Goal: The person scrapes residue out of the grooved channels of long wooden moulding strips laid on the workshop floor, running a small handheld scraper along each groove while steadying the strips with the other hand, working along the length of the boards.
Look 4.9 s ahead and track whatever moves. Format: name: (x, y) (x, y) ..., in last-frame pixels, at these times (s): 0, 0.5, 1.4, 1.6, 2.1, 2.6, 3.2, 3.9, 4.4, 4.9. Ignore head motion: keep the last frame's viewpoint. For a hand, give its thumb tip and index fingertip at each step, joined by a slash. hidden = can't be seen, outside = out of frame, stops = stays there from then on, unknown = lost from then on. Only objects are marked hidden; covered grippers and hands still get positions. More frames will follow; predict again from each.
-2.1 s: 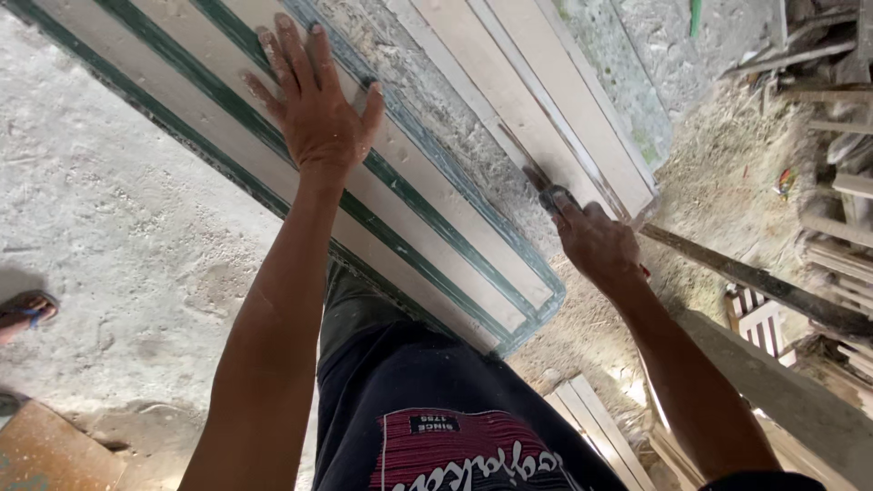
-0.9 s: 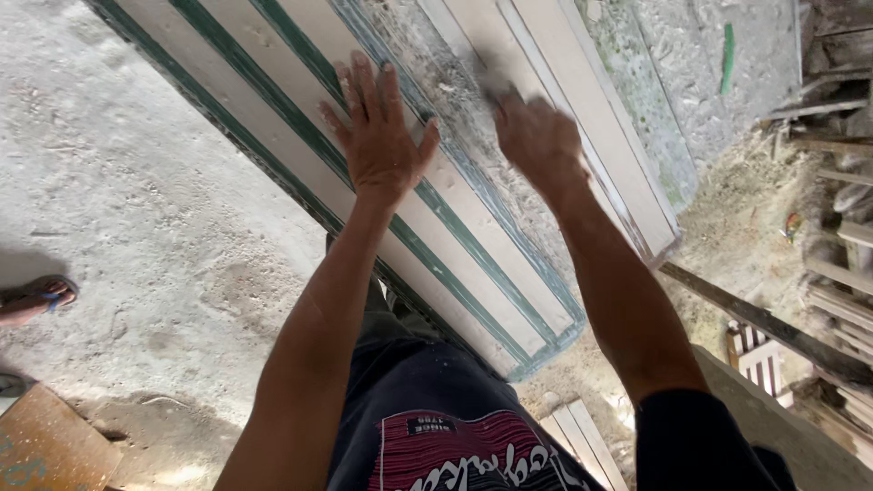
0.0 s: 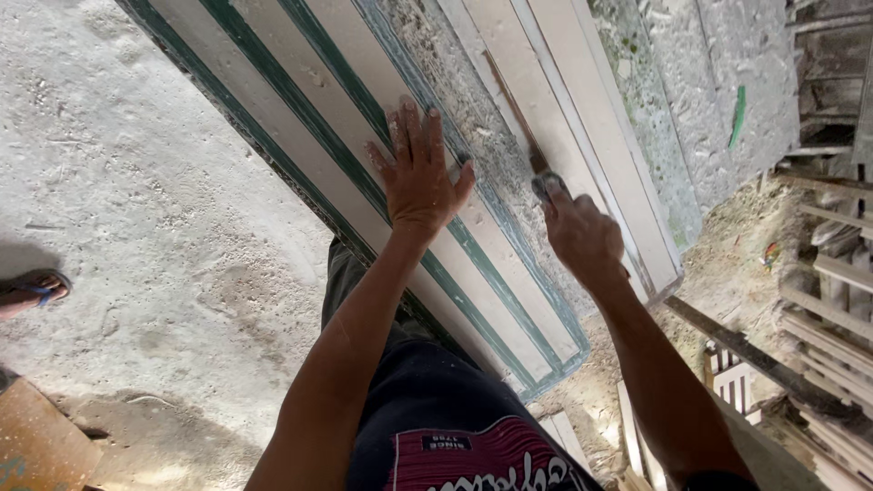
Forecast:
long narrow metal scraper: (540, 166) (519, 118) outside (493, 39) (466, 3) outside (610, 329) (592, 292) (585, 301) (569, 267)
left hand: (466, 161)/(430, 111) (470, 160)/(436, 110) (473, 160)/(439, 109) (476, 164)/(442, 114) (475, 164)/(440, 113) (472, 161)/(438, 108) (474, 180)/(438, 133) (457, 183)/(425, 134) stops
right hand: (540, 193)/(548, 165) (522, 150)/(530, 125) outside (499, 67)/(507, 44) (471, 30)/(480, 9) (474, 35)/outside (609, 350)/(622, 336) (599, 319)/(601, 302) (588, 323)/(592, 299) (577, 293)/(573, 275)

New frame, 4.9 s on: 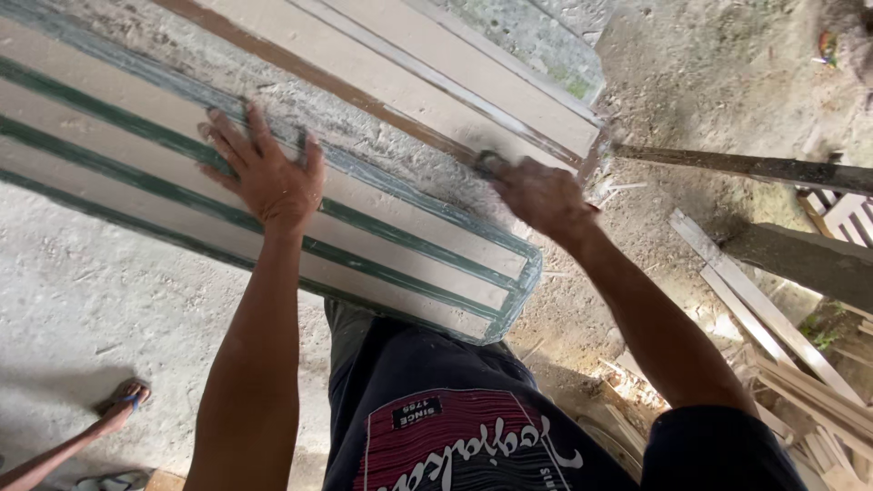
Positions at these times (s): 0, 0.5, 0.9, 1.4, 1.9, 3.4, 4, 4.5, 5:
long narrow metal scraper: (486, 164) (493, 110) (497, 110) (492, 113) (476, 92) (414, 48) (352, 7) outside outside
left hand: (311, 138)/(246, 104) (312, 138)/(247, 107) (317, 138)/(251, 106) (323, 139)/(258, 106) (328, 138)/(265, 104) (339, 136)/(280, 102) (344, 134)/(285, 99) (345, 132)/(288, 97) (348, 130)/(298, 98)
right hand: (505, 187)/(499, 171) (510, 135)/(508, 113) (508, 129)/(503, 109) (504, 131)/(502, 108) (483, 107)/(481, 82) (426, 75)/(424, 45) (359, 24)/outside outside outside

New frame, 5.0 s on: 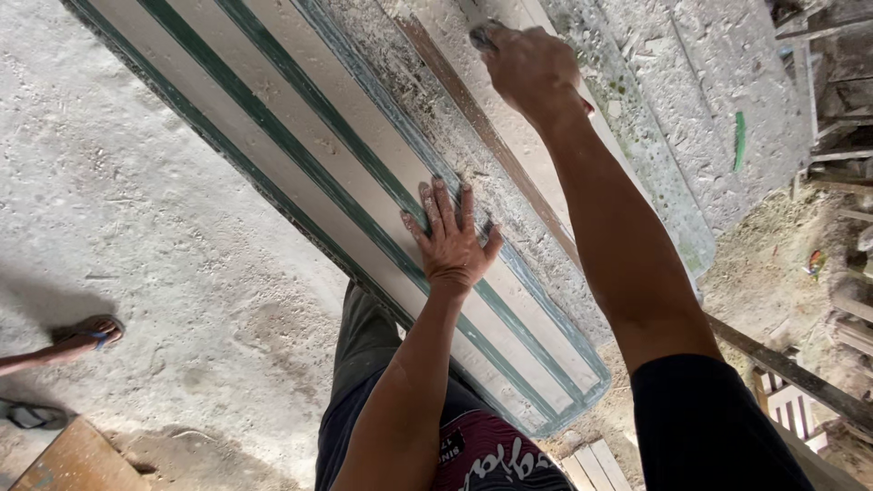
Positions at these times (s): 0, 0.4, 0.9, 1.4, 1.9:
long narrow metal scraper: (482, 35) (502, 59) (510, 66) (495, 37) (517, 76)
right hand: (492, 61)/(499, 43) (507, 74)/(515, 58) (511, 83)/(519, 65) (497, 52)/(505, 37) (523, 99)/(530, 86)

